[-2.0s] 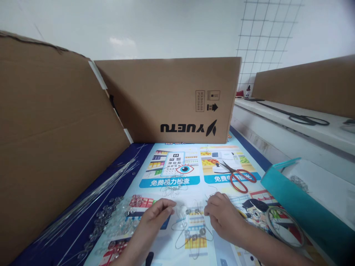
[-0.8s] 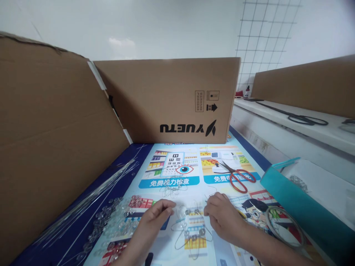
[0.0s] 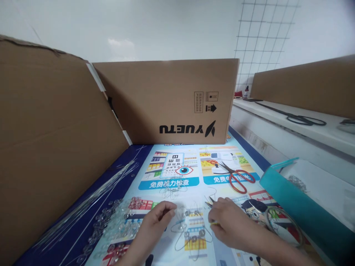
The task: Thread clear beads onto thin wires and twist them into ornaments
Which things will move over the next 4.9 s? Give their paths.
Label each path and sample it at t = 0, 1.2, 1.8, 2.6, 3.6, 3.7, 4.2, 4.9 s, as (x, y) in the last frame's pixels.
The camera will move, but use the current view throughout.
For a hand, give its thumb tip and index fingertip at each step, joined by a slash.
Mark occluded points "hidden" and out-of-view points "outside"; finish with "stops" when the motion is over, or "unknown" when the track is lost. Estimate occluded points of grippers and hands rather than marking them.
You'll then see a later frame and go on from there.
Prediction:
wire ornament with clear beads: (191, 231) (193, 245) (193, 244) (189, 243) (189, 244) (189, 244) (186, 244) (187, 238)
yellow-handled pliers: (216, 206) (216, 206) (216, 206) (216, 206) (216, 206) (216, 206) (218, 209) (221, 213)
left hand: (174, 209)/(176, 208) (183, 227)/(185, 221) (184, 228)/(186, 228) (182, 221)/(180, 225) (186, 219)/(183, 226) (186, 219)/(183, 226) (184, 217)/(181, 225) (180, 214)/(179, 221)
right hand: (214, 225)/(213, 226) (214, 232)/(211, 232) (211, 229)/(212, 231) (207, 226)/(204, 227) (203, 226)/(201, 228) (204, 226)/(201, 228) (211, 218)/(206, 208) (224, 216)/(214, 204)

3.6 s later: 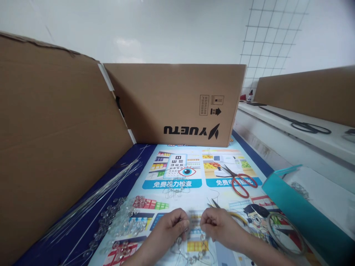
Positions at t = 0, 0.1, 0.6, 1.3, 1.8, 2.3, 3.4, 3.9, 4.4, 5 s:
wire ornament with clear beads: (192, 245) (193, 246) (189, 246) (190, 240) (187, 240) (189, 241) (188, 239) (187, 237) (189, 236) (190, 234)
yellow-handled pliers: (224, 212) (224, 212) (224, 214) (223, 217) (227, 218) (223, 219) (220, 219) stops
left hand: (190, 221)/(187, 228) (190, 220)/(187, 227) (188, 219)/(185, 226) (184, 216)/(183, 223) (185, 216)/(183, 222) (185, 217)/(184, 223) (183, 214)/(182, 219) stops
right hand: (207, 228)/(204, 230) (207, 229)/(204, 230) (214, 221)/(209, 211) (227, 220)/(217, 207) (233, 229)/(224, 217) (221, 223)/(221, 219) unknown

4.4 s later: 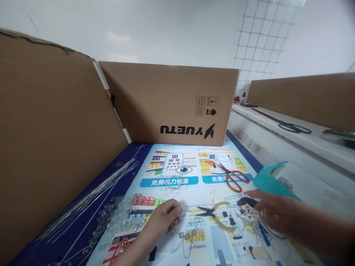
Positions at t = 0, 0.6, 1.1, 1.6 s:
left hand: (182, 206)/(180, 214) (182, 205)/(181, 212) (165, 226)/(166, 212) (168, 207)/(165, 199)
right hand: (266, 216)/(251, 197) (215, 237)/(205, 212) (205, 232)/(201, 210) (204, 223)/(202, 216)

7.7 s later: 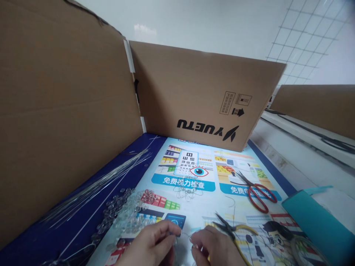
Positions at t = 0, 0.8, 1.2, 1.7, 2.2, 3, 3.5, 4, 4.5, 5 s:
wire ornament with clear beads: (181, 253) (182, 252) (177, 251) (178, 253) (174, 252) (172, 255) (173, 257) (169, 258) (163, 262) (164, 265)
left hand: (184, 232)/(180, 236) (183, 240)/(183, 250) (183, 231)/(180, 239) (182, 239)/(183, 240) (185, 234)/(182, 244) (181, 233)/(181, 240) (164, 262)/outside (172, 245)/(173, 250) (172, 248)/(174, 261) (163, 260)/(169, 260)
right hand: (200, 251)/(190, 245) (196, 245)/(182, 244) (192, 245)/(175, 244) (191, 249)/(186, 237) (186, 248)/(179, 245) (184, 253)/(181, 247) (188, 249)/(183, 249) (184, 251)/(179, 252) (181, 254)/(175, 254) (172, 254)/(171, 258)

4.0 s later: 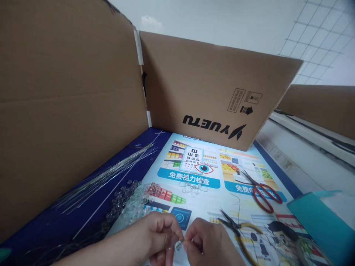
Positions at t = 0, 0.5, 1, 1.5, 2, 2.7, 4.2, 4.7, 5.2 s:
wire ornament with clear beads: (177, 250) (173, 253) (174, 257) (175, 253) (171, 254) (168, 258) (171, 251) (168, 248) (166, 248)
left hand: (181, 238)/(182, 243) (182, 241)/(184, 253) (173, 251)/(178, 252) (176, 242)/(187, 251) (178, 241)/(176, 244) (176, 244)/(177, 253) (172, 235)/(171, 239) (165, 232)/(160, 234) (171, 229)/(165, 234)
right hand: (193, 245)/(187, 245) (190, 247)/(184, 247) (182, 247)/(181, 250) (192, 249)/(185, 251) (194, 247)/(186, 251) (193, 249)/(184, 255) (194, 244)/(186, 249) (189, 244)/(180, 247) (188, 243)/(180, 247)

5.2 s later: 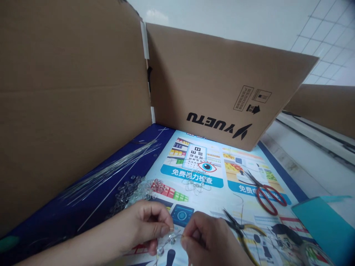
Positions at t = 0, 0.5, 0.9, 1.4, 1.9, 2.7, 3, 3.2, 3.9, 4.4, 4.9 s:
wire ornament with clear beads: (170, 246) (176, 240) (176, 240) (170, 240) (169, 243) (169, 248) (168, 247) (164, 248) (164, 252) (164, 252) (166, 245)
left hand: (176, 228)/(169, 232) (157, 223)/(149, 226) (154, 222)/(148, 225) (168, 223)/(172, 233) (170, 230)/(173, 242) (166, 238)/(174, 254) unknown
right hand: (192, 242)/(184, 245) (192, 232)/(192, 234) (192, 230)/(192, 232) (185, 235)/(185, 238) (185, 242)/(181, 233) (178, 250)/(172, 243) (180, 250)/(169, 241) (176, 246)/(167, 247) (180, 249)/(168, 254) (180, 250)/(170, 256) (177, 242)/(172, 252)

